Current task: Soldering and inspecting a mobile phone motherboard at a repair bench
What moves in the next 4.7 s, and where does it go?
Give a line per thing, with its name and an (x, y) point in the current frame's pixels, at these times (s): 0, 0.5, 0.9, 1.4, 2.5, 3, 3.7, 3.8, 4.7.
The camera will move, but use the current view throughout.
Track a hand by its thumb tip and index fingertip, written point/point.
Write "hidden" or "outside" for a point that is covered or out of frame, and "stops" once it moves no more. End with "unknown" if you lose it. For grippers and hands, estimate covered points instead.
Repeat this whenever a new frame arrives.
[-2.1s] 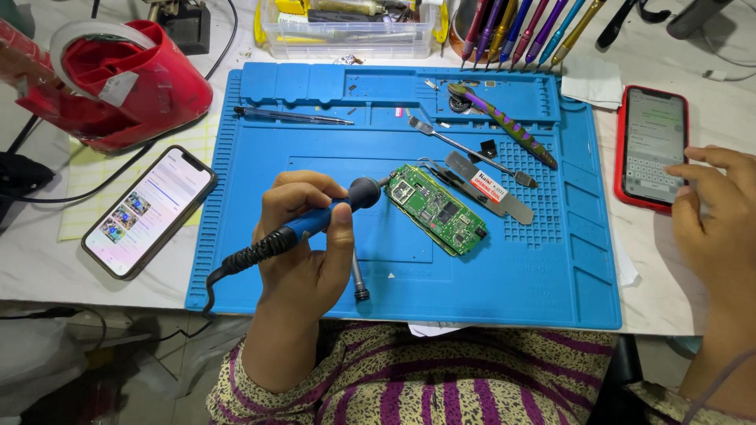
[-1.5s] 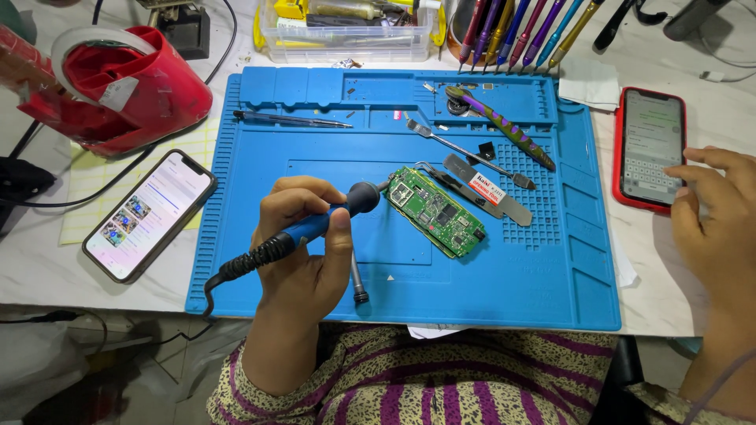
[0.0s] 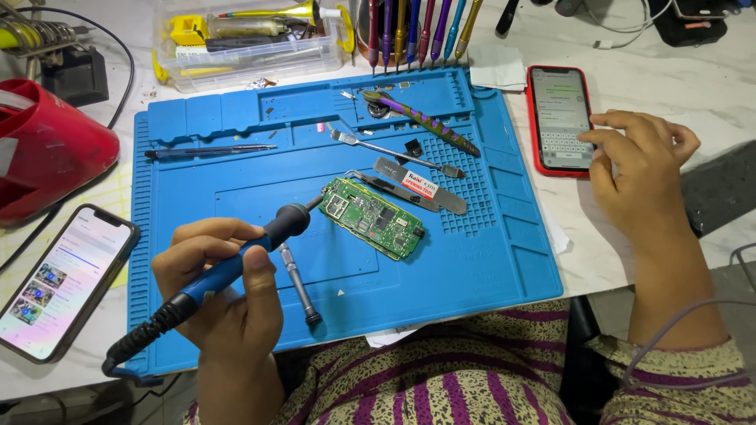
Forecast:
blue soldering iron: (230, 269) (216, 277) (222, 279) stops
left hand: (257, 249)/(224, 251) (244, 255)/(211, 258) (246, 260)/(217, 262) (248, 258)/(219, 260) stops
right hand: (609, 154)/(582, 143) (630, 96)/(590, 66) (589, 104)/(546, 61) (583, 109)/(545, 62) (603, 96)/(592, 62) (619, 94)/(598, 62) (629, 108)/(591, 86) (615, 110)/(590, 81) (566, 165)/(584, 59)

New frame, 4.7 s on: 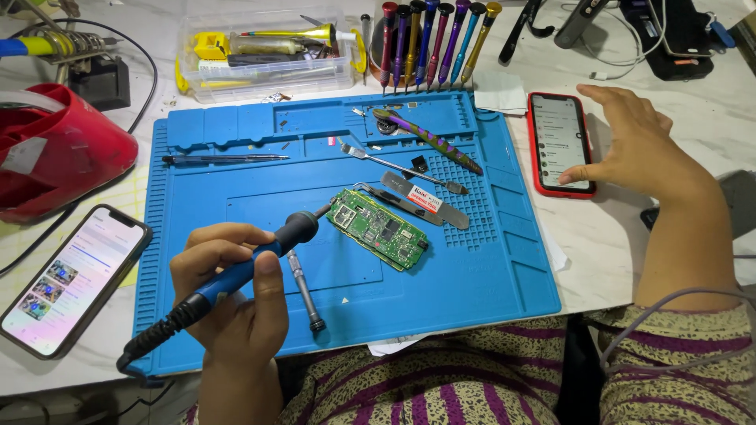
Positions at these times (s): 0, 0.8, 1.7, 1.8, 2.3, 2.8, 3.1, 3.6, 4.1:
blue soldering iron: (242, 272) (229, 279) (239, 274) (240, 274) (242, 276) (234, 281) (218, 278) (237, 258) (240, 268)
curved metal tweezers: (402, 203) (402, 203) (402, 198) (403, 198) (412, 184) (415, 171) (421, 136) (420, 152) (395, 172)
left hand: (267, 255)/(239, 255) (257, 259)/(241, 260) (267, 257)/(247, 255) (267, 257)/(246, 258) (266, 258)/(245, 259) (262, 263)/(241, 260) (214, 293)/(204, 261) (269, 243)/(221, 246) (268, 244)/(233, 247)
right hand: (564, 185)/(581, 87) (497, 167)/(490, 148) (428, 216)/(432, 211) (426, 211)/(430, 212) (410, 191)/(416, 182) (421, 161)/(422, 140) (434, 99)/(436, 109) (419, 133)/(421, 135) (398, 167)/(401, 162)

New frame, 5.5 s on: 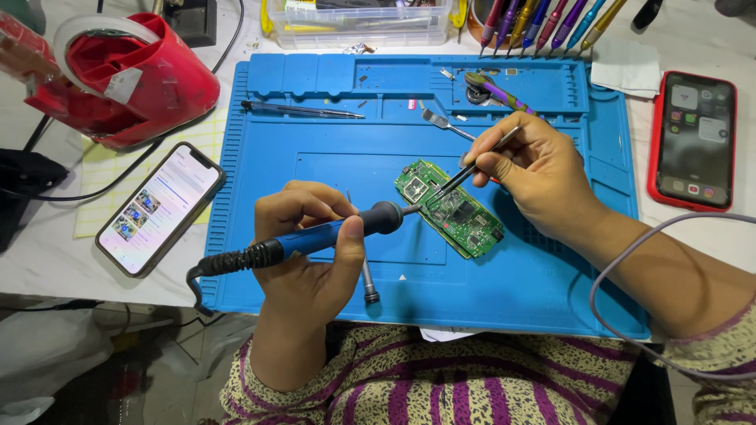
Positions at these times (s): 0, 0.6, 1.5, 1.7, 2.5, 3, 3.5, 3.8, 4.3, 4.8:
blue soldering iron: (319, 237) (320, 237) (299, 253) (294, 251) (304, 242) (299, 249) (290, 244) stops
curved metal tweezers: (472, 168) (471, 167) (551, 168) (496, 167) (500, 168) (503, 159) (506, 151) (512, 156) (522, 148) (520, 150)
left hand: (355, 219)/(322, 212) (356, 218)/(324, 214) (337, 235)/(312, 224) (332, 235)/(308, 224) (332, 241)/(320, 222) (325, 242)/(318, 223) (322, 227)/(304, 214) (321, 230)/(309, 215) (313, 241)/(302, 220) (322, 230)/(309, 218)
right hand: (476, 157)/(481, 154) (476, 157)/(479, 151) (546, 168)/(549, 160) (489, 172)/(485, 166) (482, 180)/(478, 168) (485, 170)/(485, 161) (488, 159)/(493, 147) (497, 158)/(500, 149) (504, 147)/(526, 125) (507, 145)/(527, 122)

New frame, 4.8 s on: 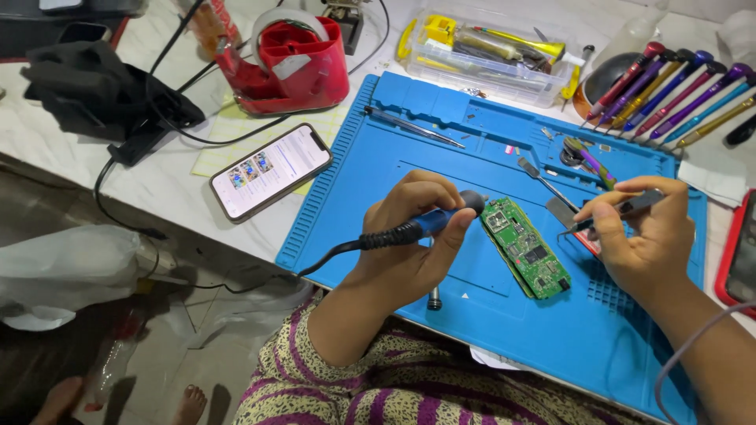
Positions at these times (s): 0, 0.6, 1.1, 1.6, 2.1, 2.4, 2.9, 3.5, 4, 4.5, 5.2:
blue soldering iron: (428, 224) (439, 218) (450, 217) (447, 221) stops
curved metal tweezers: (613, 211) (604, 203) (603, 202) (594, 208) (594, 197) (588, 200) (590, 200) (599, 194) (602, 200) (606, 189) (602, 193)
right hand: (602, 204)/(627, 189) (599, 194)/(621, 188) (601, 199)/(617, 187) (583, 212)/(599, 199) (576, 205)/(607, 192) (572, 208)/(599, 193) (574, 208)/(603, 194) (584, 203)/(613, 187) (591, 204)/(621, 191) (606, 186)/(628, 176) (592, 187)/(616, 183)

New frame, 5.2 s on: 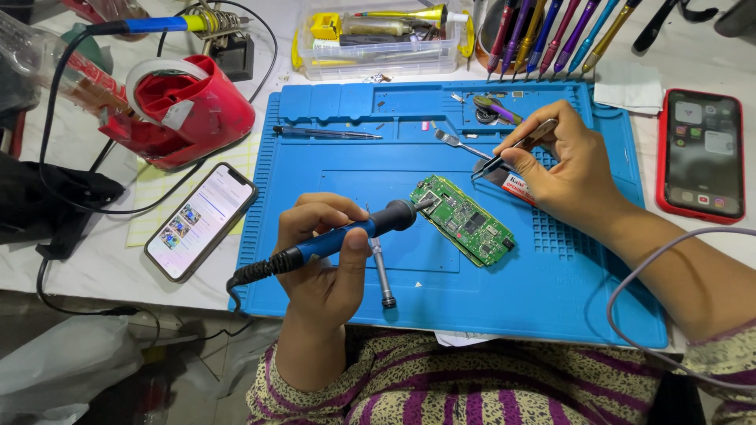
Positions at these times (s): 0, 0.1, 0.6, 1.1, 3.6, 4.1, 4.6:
blue soldering iron: (335, 238) (336, 239) (336, 239) (325, 245) (328, 231) (332, 223) (329, 244)
left hand: (358, 226)/(345, 224) (357, 225)/(345, 223) (358, 226)/(346, 225) (356, 233)/(341, 225) (355, 222)/(346, 216) (352, 214)/(340, 209) (350, 236)/(342, 229)
right hand: (498, 147)/(519, 136) (499, 145)/(520, 138) (512, 132)/(535, 128) (556, 117)/(554, 123) unknown

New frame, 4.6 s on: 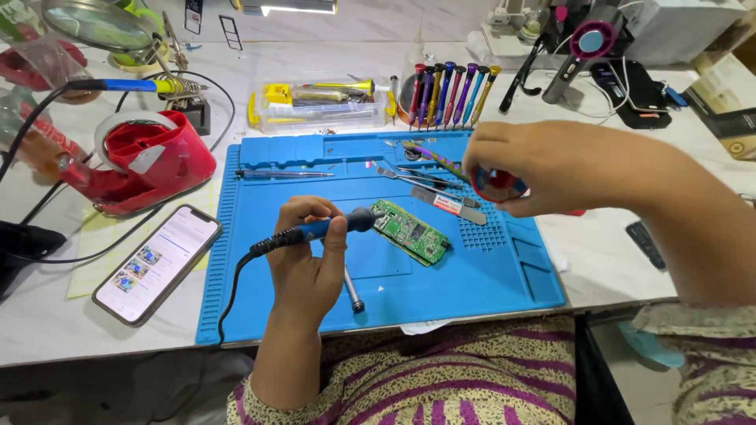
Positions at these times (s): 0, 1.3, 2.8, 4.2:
red and blue solder wire spool: (499, 183) hidden (479, 177) (478, 176)
right hand: (509, 208)/(483, 184) (458, 214)/(454, 208) (424, 203)/(416, 203) (416, 206)/(414, 205)

